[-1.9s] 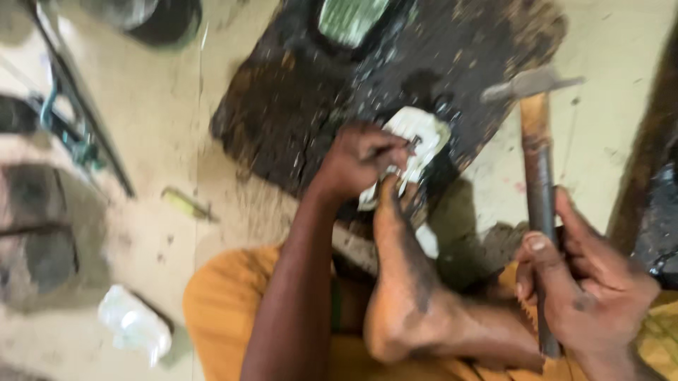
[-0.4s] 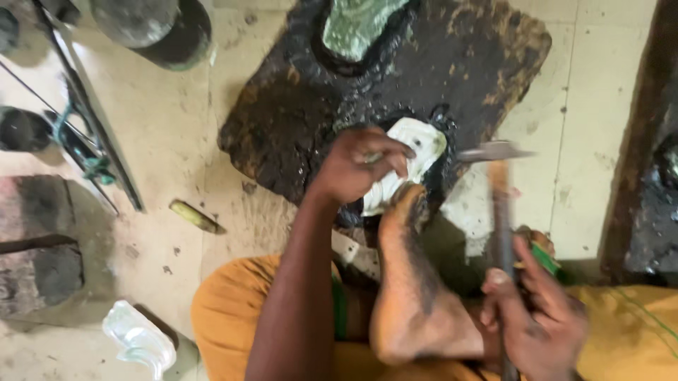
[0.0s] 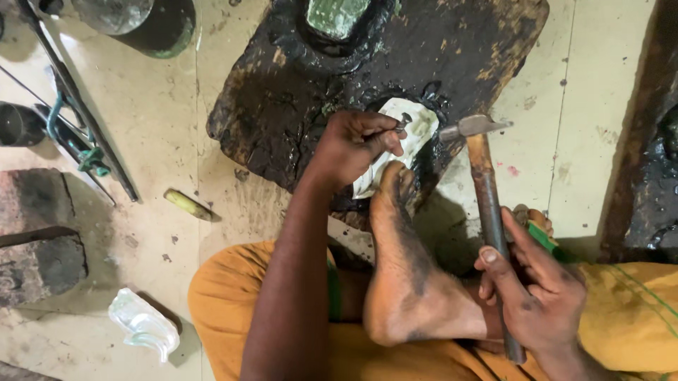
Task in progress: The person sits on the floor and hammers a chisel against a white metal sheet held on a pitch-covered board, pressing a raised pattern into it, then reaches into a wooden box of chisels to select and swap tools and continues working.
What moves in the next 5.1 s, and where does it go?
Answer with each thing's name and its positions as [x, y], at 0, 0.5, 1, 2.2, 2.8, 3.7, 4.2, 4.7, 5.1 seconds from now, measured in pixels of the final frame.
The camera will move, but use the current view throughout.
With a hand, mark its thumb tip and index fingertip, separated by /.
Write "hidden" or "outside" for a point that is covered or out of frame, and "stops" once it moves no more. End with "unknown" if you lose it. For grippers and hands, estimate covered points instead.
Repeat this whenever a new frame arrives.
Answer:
wooden-handled hammer: [489, 212] [519, 201] [471, 231] [548, 161] [502, 186] stops
small steel chisel: [404, 122] [413, 141] [410, 161] [281, 145] stops
white embossed metal sheet: [400, 143] [400, 143] [400, 143] [400, 143] [400, 143] [400, 143] [400, 143] [400, 143] [366, 165]
pitch-covered wooden board: [379, 79] [379, 79] [379, 79] [379, 79] [379, 79] [379, 79] [368, 72] [375, 90] [378, 91]
left hand: [396, 138]/[399, 131] [399, 151]/[405, 142] [404, 162]/[410, 148] [356, 164]/[346, 140] [442, 228]/[436, 201] [315, 183]/[281, 155] [310, 148]/[274, 139] [281, 116]/[259, 93] [329, 173]/[320, 160]
right hand: [491, 255]/[507, 213] [503, 257]/[522, 218] [481, 270]/[501, 233] [533, 153]/[550, 127] [468, 208]/[450, 177] [460, 211]/[469, 181] outside [529, 92]/[559, 59] [421, 176]/[424, 146]

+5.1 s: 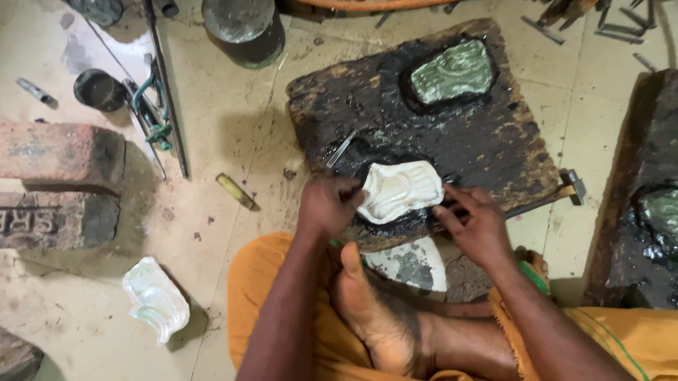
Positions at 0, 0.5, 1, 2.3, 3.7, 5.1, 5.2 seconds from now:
wooden-handled hammer: [530, 205] [530, 205] [530, 205] [530, 205] [530, 205] [586, 117] [527, 27]
white embossed metal sheet: [400, 190] [406, 181] [422, 157] [415, 191] stops
left hand: [363, 193]/[357, 181] [354, 183]/[348, 172] [341, 151]/[341, 154] [377, 163]/[340, 125] [326, 141]/[280, 125] [327, 126]/[299, 105] [328, 127]/[300, 105]
right hand: [439, 212]/[445, 188] [448, 171]/[442, 167] [486, 156]/[479, 151] [452, 283]/[460, 253] [512, 215]/[523, 204] [568, 156]/[584, 140] [520, 110]/[531, 91]

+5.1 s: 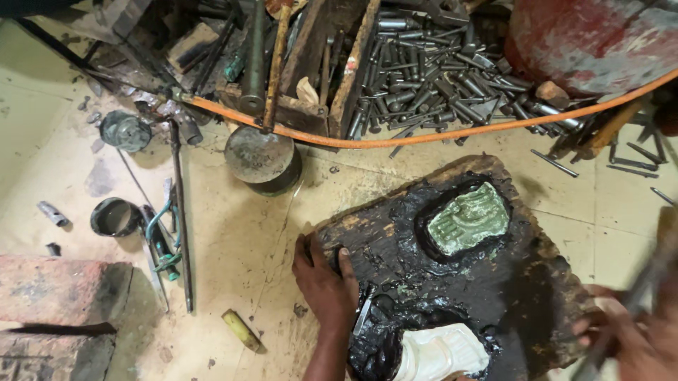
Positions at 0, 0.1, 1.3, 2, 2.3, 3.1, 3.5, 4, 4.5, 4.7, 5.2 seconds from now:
wooden-handled hammer: [632, 302] [555, 210] [469, 100] [445, 129] [480, 80] [455, 134] [415, 64] [489, 100] [450, 91] [478, 99] [448, 138]
left hand: [342, 252]/[313, 232] [343, 254]/[314, 233] [350, 260]/[319, 238] stops
right hand: [604, 299]/[617, 278] [545, 247]/[553, 224] [478, 128]/[483, 102] [459, 157]/[458, 128] [481, 101]/[479, 90] [478, 168]/[476, 140] [420, 82]/[424, 70] [508, 121]/[510, 110] [451, 108]/[457, 99] [496, 120]/[503, 106] [468, 164]/[467, 149]

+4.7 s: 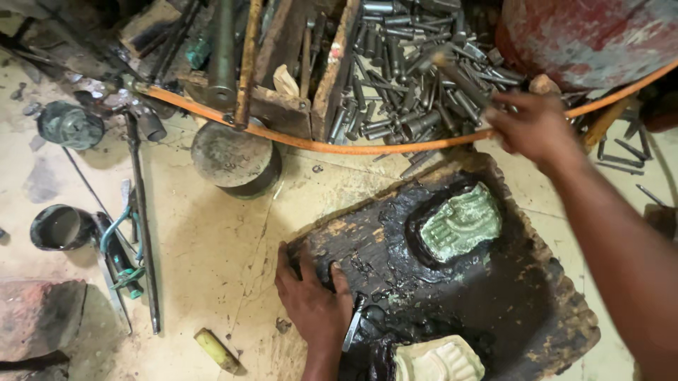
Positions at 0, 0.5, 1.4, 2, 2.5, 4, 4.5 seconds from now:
wooden-handled hammer: [471, 91] [437, 133] [468, 121] [423, 130] [509, 185] [465, 182] [613, 135]
right hand: [486, 114]/[493, 99] [457, 160]/[457, 144] [502, 154]/[499, 134] [443, 151]/[441, 137] [527, 202]/[523, 190] [485, 206]/[480, 191] [613, 169]/[631, 146]

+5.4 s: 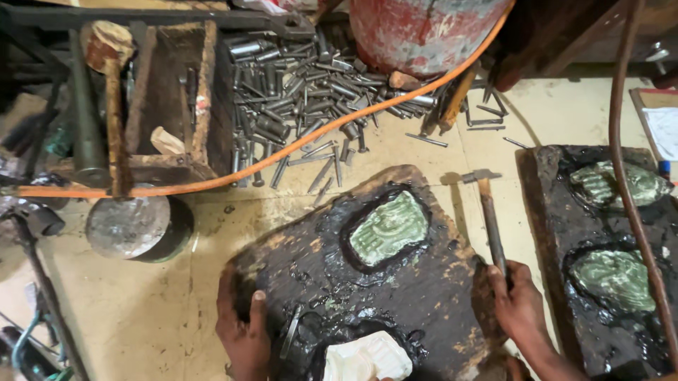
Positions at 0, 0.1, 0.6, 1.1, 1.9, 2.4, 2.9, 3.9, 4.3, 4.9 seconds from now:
wooden-handled hammer: [494, 233] [512, 250] [512, 229] [382, 92] [414, 142] [381, 89] [361, 138] [359, 155] [307, 209] [411, 137]
left hand: [259, 294]/[227, 270] [273, 295]/[242, 265] [264, 293]/[227, 268] [254, 293]/[233, 277] stops
right hand: [493, 271]/[505, 270] [509, 285]/[518, 286] [531, 269]/[530, 254] [410, 124]/[408, 99] [441, 166]/[427, 141] [402, 116]/[400, 96] [383, 152]/[375, 133] [375, 176]/[370, 155] [339, 233]/[329, 209] [424, 163]/[424, 148]

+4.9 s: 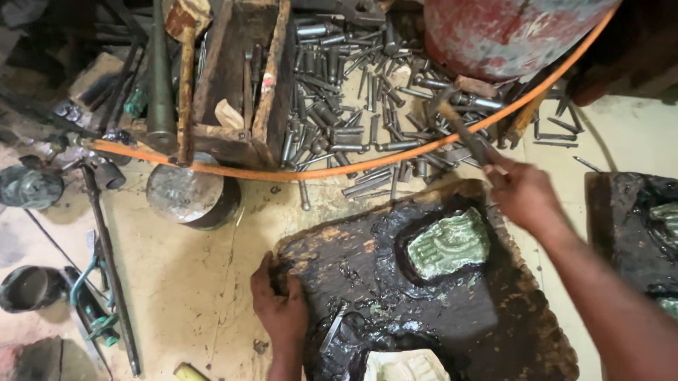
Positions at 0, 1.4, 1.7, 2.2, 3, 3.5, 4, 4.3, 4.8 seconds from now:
wooden-handled hammer: [472, 143] [443, 138] [495, 113] [541, 169] [492, 145] [542, 138] [536, 213] [469, 193] [533, 184]
right hand: [483, 172]/[485, 156] [458, 161]/[448, 137] [514, 136]/[518, 129] [564, 205]/[557, 179] [525, 175]/[517, 157] [556, 168]/[563, 147] [548, 248]/[554, 227] [498, 229]/[487, 200] [541, 222]/[557, 200]

